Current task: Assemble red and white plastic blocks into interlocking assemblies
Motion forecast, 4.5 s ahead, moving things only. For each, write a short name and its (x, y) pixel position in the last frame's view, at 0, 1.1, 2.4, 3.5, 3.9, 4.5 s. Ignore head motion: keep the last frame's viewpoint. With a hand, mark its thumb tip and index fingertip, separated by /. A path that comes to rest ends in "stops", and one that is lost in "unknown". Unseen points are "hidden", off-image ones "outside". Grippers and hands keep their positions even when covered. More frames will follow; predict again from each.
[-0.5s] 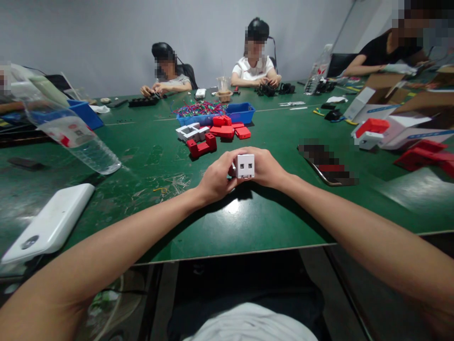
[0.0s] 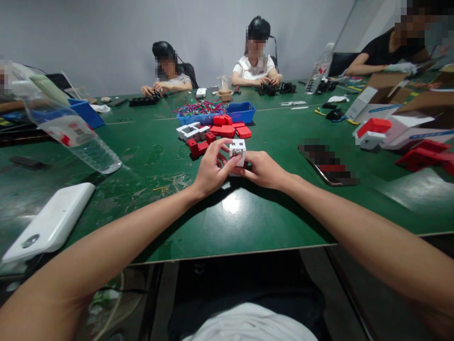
left hand: (239, 160)/(234, 144) (239, 164)/(235, 146) (239, 163)/(229, 144) (233, 154)/(225, 150) stops
right hand: (234, 170)/(237, 168) (236, 170)/(234, 174) (236, 174)/(231, 165) (236, 159)/(238, 152) (237, 154)/(238, 153) (241, 145)/(241, 151)

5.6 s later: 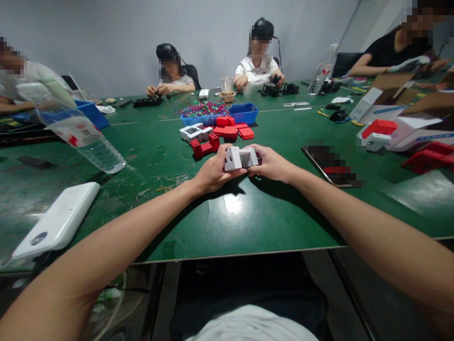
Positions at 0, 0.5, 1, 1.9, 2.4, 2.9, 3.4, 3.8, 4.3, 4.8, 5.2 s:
left hand: (246, 172)/(234, 151) (237, 158)/(227, 146) (234, 158)/(228, 148) unknown
right hand: (248, 171)/(242, 156) (244, 170)/(242, 155) (242, 166)/(245, 152) (237, 169)/(237, 144) (238, 167)/(237, 145) (245, 162)/(238, 158) (245, 160)/(240, 160) (243, 163)/(241, 164) (243, 161)/(241, 163) (246, 156)/(246, 159) (248, 156)/(249, 158)

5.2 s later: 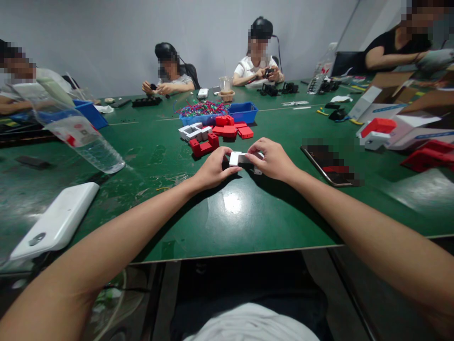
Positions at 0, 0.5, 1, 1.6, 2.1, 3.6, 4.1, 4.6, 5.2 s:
left hand: (240, 168)/(233, 156) (233, 165)/(226, 152) (231, 164)/(226, 149) (238, 161)/(229, 144) (229, 148)/(226, 147) (233, 161)/(224, 159) (236, 158)/(225, 153) (240, 172)/(231, 154) (238, 169)/(231, 154)
right hand: (246, 155)/(248, 157) (243, 167)/(240, 146) (246, 165)/(244, 145) (246, 163)/(243, 146) (243, 168)/(241, 154) (240, 164)/(247, 159) (241, 156)/(244, 151) (244, 150)/(243, 142) (246, 151)/(242, 136)

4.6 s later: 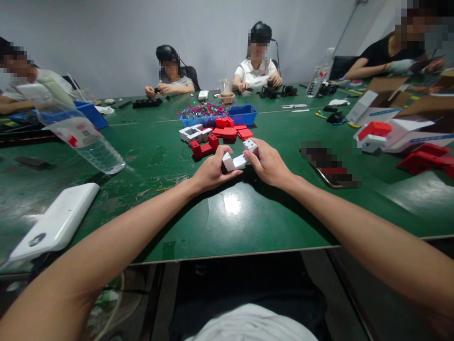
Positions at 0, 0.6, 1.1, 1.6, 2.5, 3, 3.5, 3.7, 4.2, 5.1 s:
left hand: (240, 173)/(231, 156) (239, 170)/(231, 155) (245, 181)/(238, 166) (244, 178)/(237, 167) (240, 168)/(232, 160) (241, 170)/(235, 160) (238, 169)/(235, 159) (238, 169)/(234, 160) (239, 169)/(232, 162) (240, 167)/(238, 164)
right hand: (245, 152)/(244, 144) (246, 153)/(242, 139) (251, 154)/(244, 144) (251, 152)/(247, 144) (245, 156)/(245, 143) (246, 156)/(244, 144) (248, 159)/(242, 146) (248, 159)/(242, 143) (246, 162)/(241, 142) (241, 159)/(242, 136)

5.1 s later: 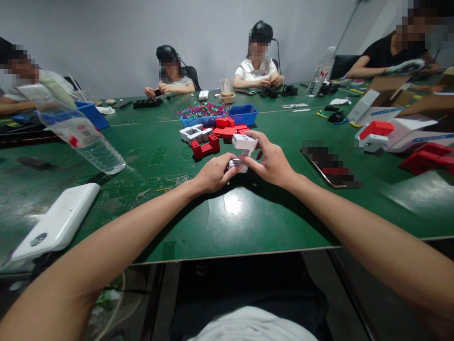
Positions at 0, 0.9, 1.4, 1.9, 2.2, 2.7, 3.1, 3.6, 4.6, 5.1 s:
white U-shaped plastic block: (243, 152) (240, 151) (235, 158) (234, 155) (236, 154) (238, 150) (237, 151) (234, 154) (237, 156) (233, 152)
left hand: (240, 167)/(238, 164) (231, 150)/(233, 164) (220, 135)/(228, 163) (216, 138)/(224, 161) (216, 141)/(226, 163) (227, 151)/(225, 159) (232, 153)/(225, 153) (236, 159)/(227, 146) (237, 165)/(234, 150) (234, 156)/(225, 142)
right hand: (241, 159)/(243, 136) (238, 173)/(242, 135) (245, 163)/(242, 145) (237, 165)/(249, 162) (238, 163)/(250, 160) (238, 159)/(251, 161) (238, 161)/(249, 160) (236, 168)/(245, 164) (250, 162)/(245, 151) (240, 161)/(241, 153)

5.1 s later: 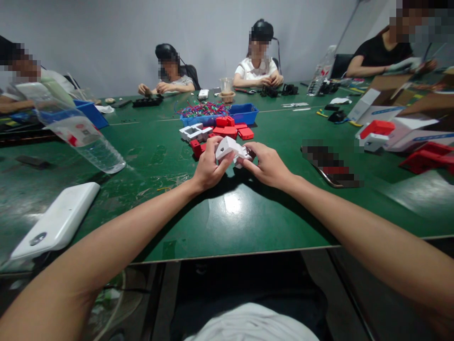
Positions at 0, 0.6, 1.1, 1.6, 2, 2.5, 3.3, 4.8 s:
white U-shaped plastic block: (233, 152) (236, 155) (249, 148) (251, 149) (244, 155) (247, 155) (237, 155) (237, 152)
left hand: (235, 155)/(225, 141) (237, 159)/(230, 140) (240, 165)/(235, 138) (239, 163)/(235, 141) (239, 164)/(235, 141) (242, 168)/(234, 137) (239, 168)/(231, 142) (234, 154)/(232, 144)
right hand: (240, 160)/(241, 152) (240, 159)/(238, 161) (246, 143)/(243, 153) (247, 147)/(243, 152) (241, 157)/(240, 156) (242, 150)/(240, 159) (246, 140)/(239, 167) (241, 153)/(239, 167)

